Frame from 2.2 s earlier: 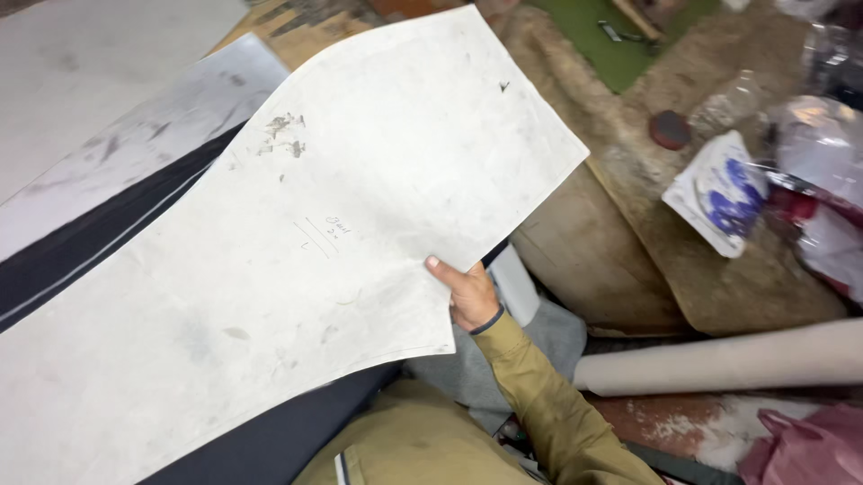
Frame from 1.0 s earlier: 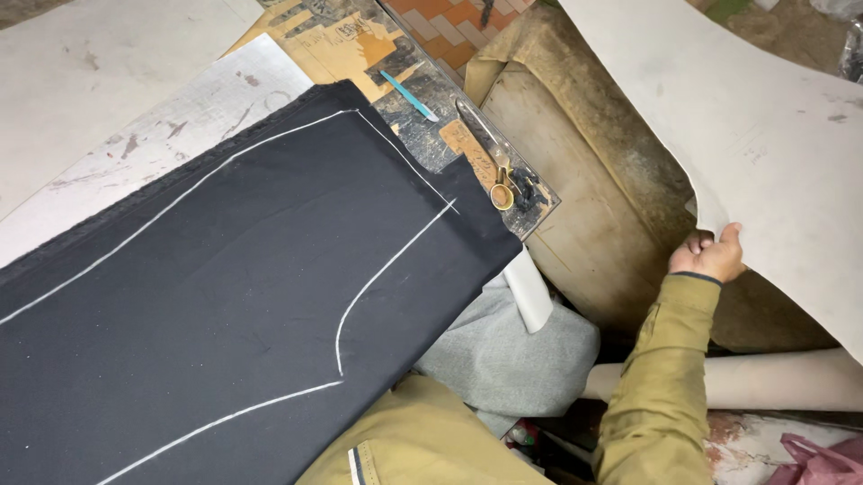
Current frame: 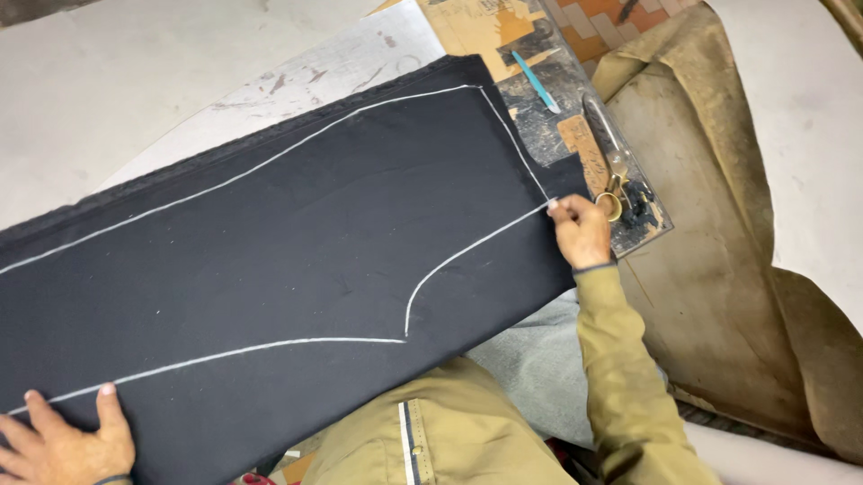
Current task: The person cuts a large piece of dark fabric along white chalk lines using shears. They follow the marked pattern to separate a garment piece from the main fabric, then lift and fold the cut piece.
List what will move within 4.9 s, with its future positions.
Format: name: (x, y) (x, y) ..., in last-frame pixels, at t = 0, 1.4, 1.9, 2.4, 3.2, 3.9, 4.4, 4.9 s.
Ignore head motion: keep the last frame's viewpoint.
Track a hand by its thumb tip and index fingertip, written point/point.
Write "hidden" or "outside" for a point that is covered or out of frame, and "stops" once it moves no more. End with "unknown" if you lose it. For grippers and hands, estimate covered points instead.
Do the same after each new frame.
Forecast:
dark chalk-marked fabric: (216, 290) (243, 302) (233, 312) (230, 310) (216, 306) stops
right hand: (552, 198)/(553, 204) (481, 260)/(508, 216) (484, 258)/(512, 220) (482, 252)/(507, 216) (480, 259)/(505, 224) (554, 237)/(564, 213) (602, 209)/(617, 200) (606, 197)/(614, 200)

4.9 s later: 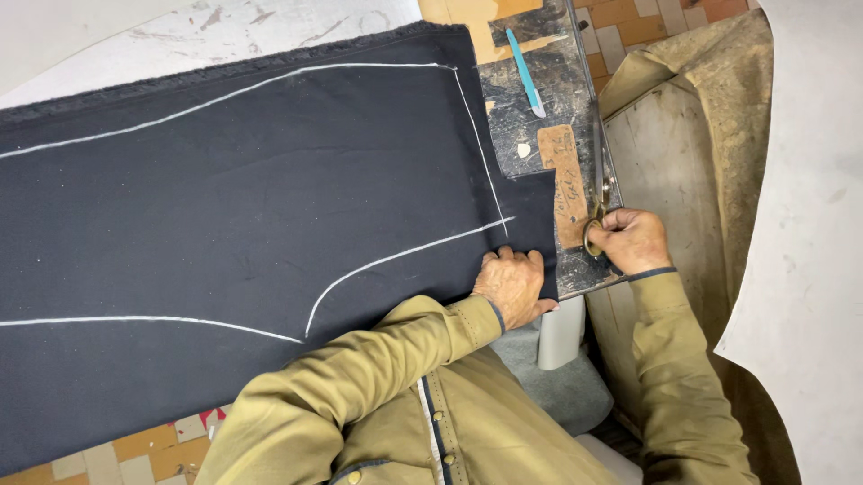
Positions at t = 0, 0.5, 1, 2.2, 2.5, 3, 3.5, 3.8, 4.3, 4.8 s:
dark chalk-marked fabric: (148, 256) (159, 254) (146, 258) (178, 251) (183, 251) (184, 253) stops
brass-handled tailor's shears: (600, 195) (628, 196) (610, 229) (625, 215) (615, 206) (608, 206) (600, 199) (599, 198) (595, 203) (581, 200)
left hand: (553, 308)/(522, 276) (538, 283)/(529, 278) (536, 279)/(529, 271) (534, 258)/(527, 250) (524, 256)/(513, 243) (538, 265)/(531, 260) (545, 269)/(540, 258) (544, 270)/(541, 253) (548, 268)/(546, 257) (554, 269)/(551, 263)
right hand: (582, 222)/(591, 227) (607, 228)/(607, 234) (625, 284)/(639, 281) (655, 240)/(672, 238) (644, 226)/(645, 222) (642, 230)/(654, 219) (633, 224)/(646, 212) (635, 222)/(649, 211) (634, 226)/(644, 216) (622, 219)/(632, 209)

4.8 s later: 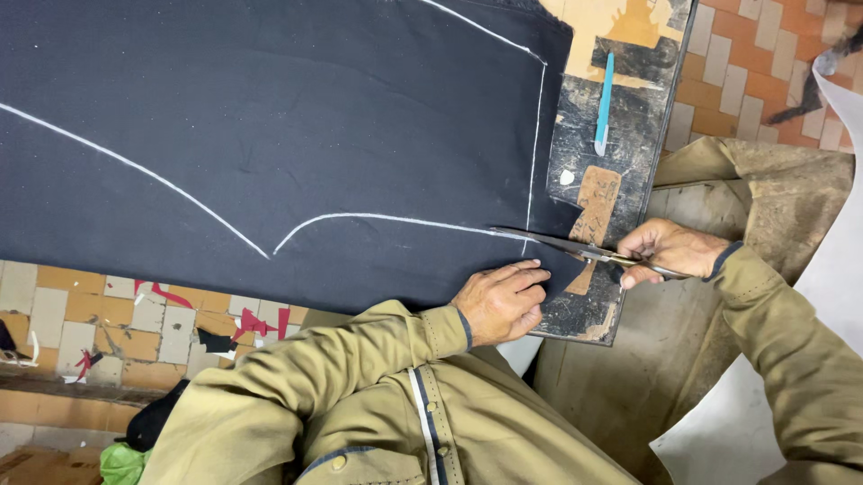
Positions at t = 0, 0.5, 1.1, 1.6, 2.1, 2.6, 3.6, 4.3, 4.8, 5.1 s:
brass-handled tailor's shears: (589, 252) (598, 252) (568, 241) (568, 240) (534, 228) (539, 226) (504, 216) (492, 208) (482, 202) (464, 197)
left hand: (535, 303)/(535, 296) (539, 308)/(539, 300) (540, 310)/(541, 302) (542, 312)/(544, 301) (545, 311)/(548, 298) (547, 312)/(552, 296) (554, 310)/(560, 290) (384, 269)/(336, 263) (342, 261)/(244, 217) (342, 262)/(242, 216)
right hand: (618, 288)/(631, 283) (639, 289)/(648, 284) (610, 279)/(617, 273) (600, 273)/(620, 269) (563, 258)/(581, 256) (562, 256)/(585, 254) (523, 241)/(551, 238) (515, 237)/(538, 231) (507, 228)/(532, 225) (489, 223)/(515, 216)

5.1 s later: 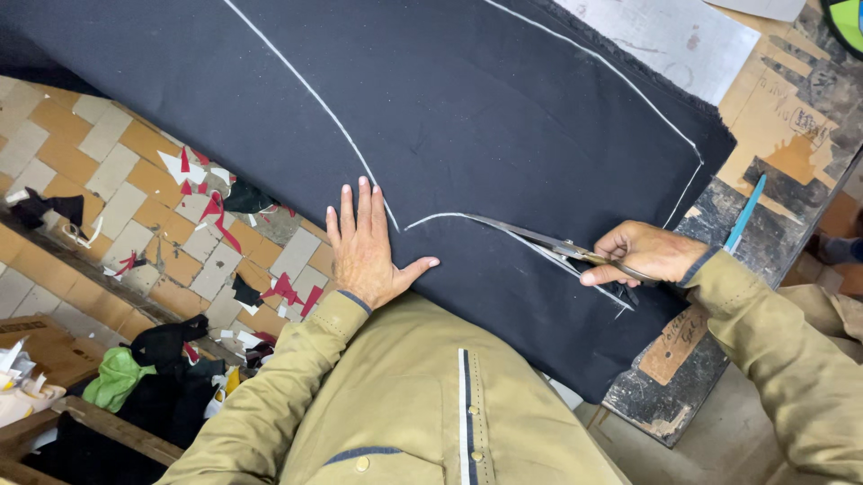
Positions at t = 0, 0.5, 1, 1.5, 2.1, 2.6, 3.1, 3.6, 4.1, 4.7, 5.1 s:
brass-handled tailor's shears: (566, 249) (574, 247) (559, 228) (558, 223) (538, 206) (525, 193) (517, 191) stops
left hand: (436, 262)/(372, 188) (440, 263)/(375, 189) (446, 264)/(380, 189) (448, 268)/(379, 190) (450, 268)/(378, 188) (452, 272)/(379, 187) (454, 272)/(381, 187) (454, 273)/(385, 187) (452, 274)/(385, 187) stops
right hand: (584, 281)/(608, 285) (593, 283)/(620, 279) (583, 256)/(610, 251) (586, 252)/(610, 244) (567, 228)/(591, 218) (558, 213)/(583, 194) (552, 210)/(580, 176) (547, 204)/(575, 156) (546, 207)/(570, 162) (548, 207)/(574, 172) (549, 206)/(572, 169)

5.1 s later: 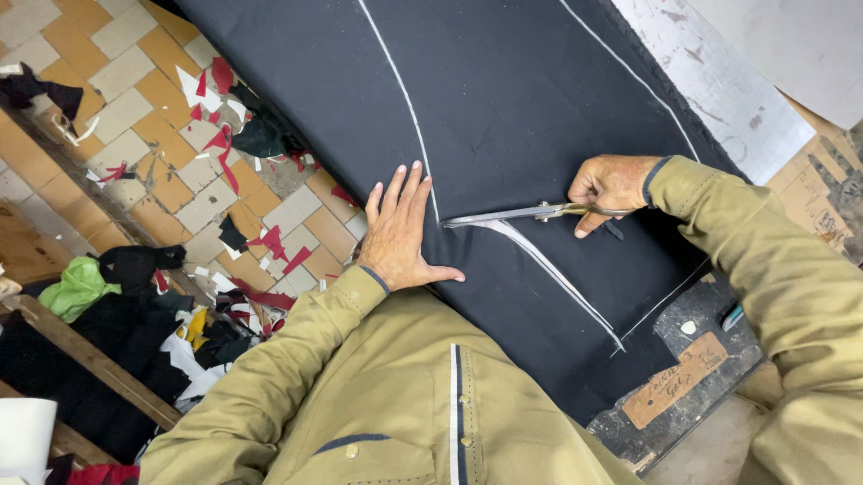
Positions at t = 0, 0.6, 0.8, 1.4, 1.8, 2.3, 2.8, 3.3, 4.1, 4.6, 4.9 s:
dark chalk-marked fabric: (434, 70) (434, 70) (434, 70) (434, 70) (434, 70) (464, 81) (459, 70) (489, 82) (465, 65) (472, 71) (466, 73)
brass-handled tailor's shears: (543, 212) (547, 355) (527, 387) (496, 405) (510, 421) (527, 422) (521, 422) (532, 405) (525, 436) stops
left hand: (462, 280)/(424, 178) (492, 260)/(515, 244) (520, 279)/(546, 267) (573, 326)/(601, 307) (574, 323)/(588, 307) (568, 317)/(583, 303) (575, 307)/(578, 307) (602, 327)/(607, 319) (557, 302)/(588, 299) (559, 302)/(582, 304) (560, 298)/(572, 297)
right hand: (576, 237)/(608, 209) (529, 392)/(547, 416) (491, 407)/(491, 425) (459, 419)/(450, 429) (499, 444)/(473, 449) (517, 444)/(490, 454) (504, 441)/(484, 455) (517, 424)/(494, 429) (515, 461)/(486, 464) (510, 461)/(483, 461) (508, 460)/(482, 464)

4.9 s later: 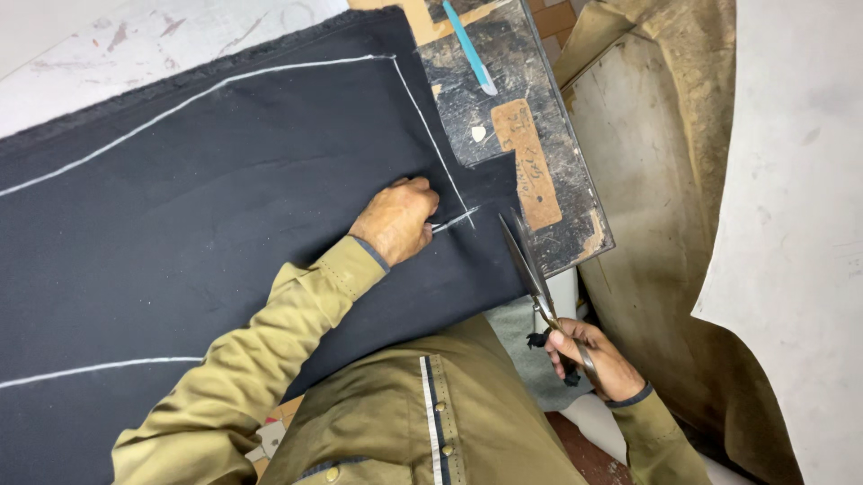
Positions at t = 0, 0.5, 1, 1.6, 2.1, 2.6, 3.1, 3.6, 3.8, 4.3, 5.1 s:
dark chalk-marked fabric: (142, 276) (153, 273) (170, 271) (170, 264) (170, 264) (170, 264) (178, 260) (185, 261) (182, 261) (173, 261) (173, 261)
brass-handled tailor's shears: (543, 304) (518, 311) (518, 274) (508, 249) (510, 253) (514, 257) (525, 265) (511, 264) (507, 265) stops
left hand: (423, 226)/(426, 214) (442, 207)/(434, 205) (453, 226)/(454, 210) (457, 233)/(462, 213) (459, 234)/(463, 215) (454, 225)/(459, 206) (435, 200)/(431, 195) (407, 192)/(400, 188) (407, 194)/(400, 191) (455, 231)/(458, 216) (457, 239)/(461, 222)
right hand: (553, 334)/(551, 352) (531, 339)/(531, 357) (528, 303)/(529, 318) (512, 278)/(519, 293) (509, 280)/(522, 298) (510, 288)/(530, 303) (539, 289)/(542, 310) (521, 289)/(526, 310) (515, 290)/(519, 310) (505, 295)/(511, 310) (496, 300)/(507, 313)

